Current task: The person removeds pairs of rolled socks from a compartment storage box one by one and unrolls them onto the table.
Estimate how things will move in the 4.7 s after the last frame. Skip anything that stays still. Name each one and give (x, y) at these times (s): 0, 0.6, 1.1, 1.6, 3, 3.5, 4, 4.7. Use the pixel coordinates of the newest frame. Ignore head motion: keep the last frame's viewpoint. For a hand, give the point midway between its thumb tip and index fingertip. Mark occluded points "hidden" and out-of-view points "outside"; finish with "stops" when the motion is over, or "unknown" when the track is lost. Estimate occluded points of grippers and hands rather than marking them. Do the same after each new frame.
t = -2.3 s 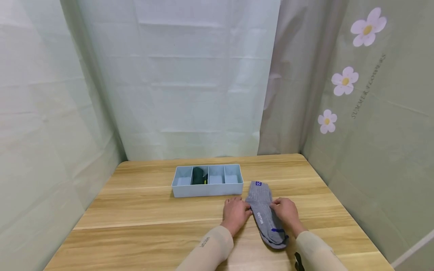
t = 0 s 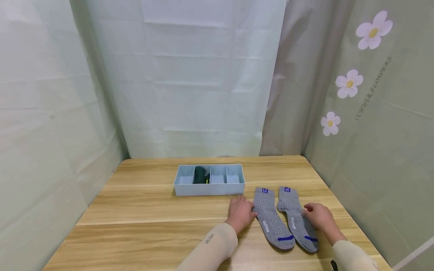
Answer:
gray sock with blue stripe: (272, 218) (271, 219) (258, 214) stops
left hand: (248, 212) (254, 216) (254, 217) (254, 217) (254, 210) (238, 192) (215, 175) (192, 162)

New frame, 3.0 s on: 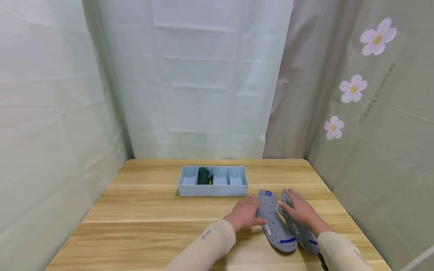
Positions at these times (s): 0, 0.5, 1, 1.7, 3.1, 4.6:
left hand: (257, 212) (242, 194) (219, 176) (196, 163) (203, 170) (204, 177)
right hand: (276, 197) (262, 189) (246, 184) (235, 178) unknown

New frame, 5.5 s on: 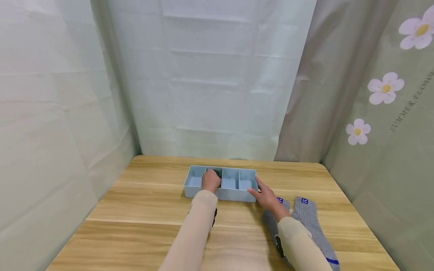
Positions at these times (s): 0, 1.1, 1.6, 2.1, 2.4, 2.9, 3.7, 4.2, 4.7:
dark green pair of socks: (218, 175) (218, 171) (216, 168) (217, 168) (225, 169) (230, 179) (224, 199) (214, 224) (205, 233)
left hand: (209, 182) (211, 172) (208, 168) (210, 162) (218, 162) (228, 176) (216, 195) (205, 219) (198, 229)
right hand: (245, 182) (246, 183) (246, 183) (246, 180) (239, 171) (234, 166) (224, 188) (211, 212) (203, 222)

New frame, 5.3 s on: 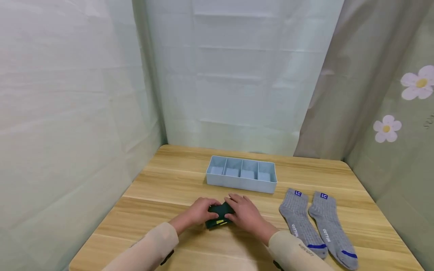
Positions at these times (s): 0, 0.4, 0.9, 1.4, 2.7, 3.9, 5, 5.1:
dark green pair of socks: (218, 215) (218, 213) (218, 211) (216, 211) (212, 209) (210, 208) stops
left hand: (213, 212) (210, 211) (209, 210) (208, 210) (199, 204) (198, 201) (193, 197) (192, 195)
right hand: (217, 208) (216, 216) (216, 225) (216, 220) (213, 229) (207, 222) (204, 221) (204, 221)

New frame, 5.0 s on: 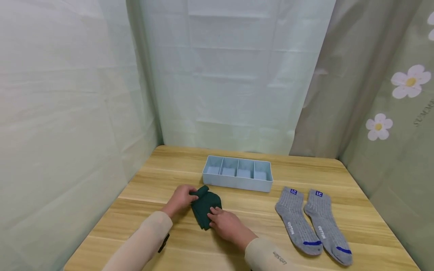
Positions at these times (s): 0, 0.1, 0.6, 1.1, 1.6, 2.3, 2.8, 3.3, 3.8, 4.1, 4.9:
left hand: (190, 197) (189, 195) (190, 193) (183, 191) (185, 191) (181, 186) (178, 184) (179, 184) (177, 177) (182, 185) (184, 188)

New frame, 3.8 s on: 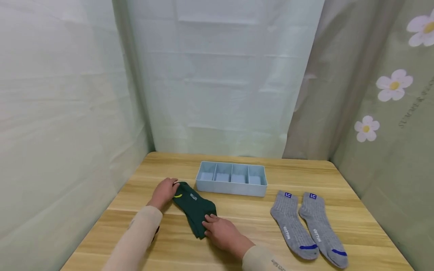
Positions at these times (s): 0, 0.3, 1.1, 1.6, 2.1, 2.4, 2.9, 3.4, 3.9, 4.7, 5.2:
dark green pair of socks: (195, 207) (197, 208) (198, 208) (202, 209) (205, 208) (206, 207) (208, 206) (206, 207) (205, 207) (205, 207) (201, 209)
left hand: (170, 184) (175, 192) (178, 195) (176, 198) (175, 203) (174, 208) (177, 207) (173, 212) (170, 217) (184, 210) (179, 215)

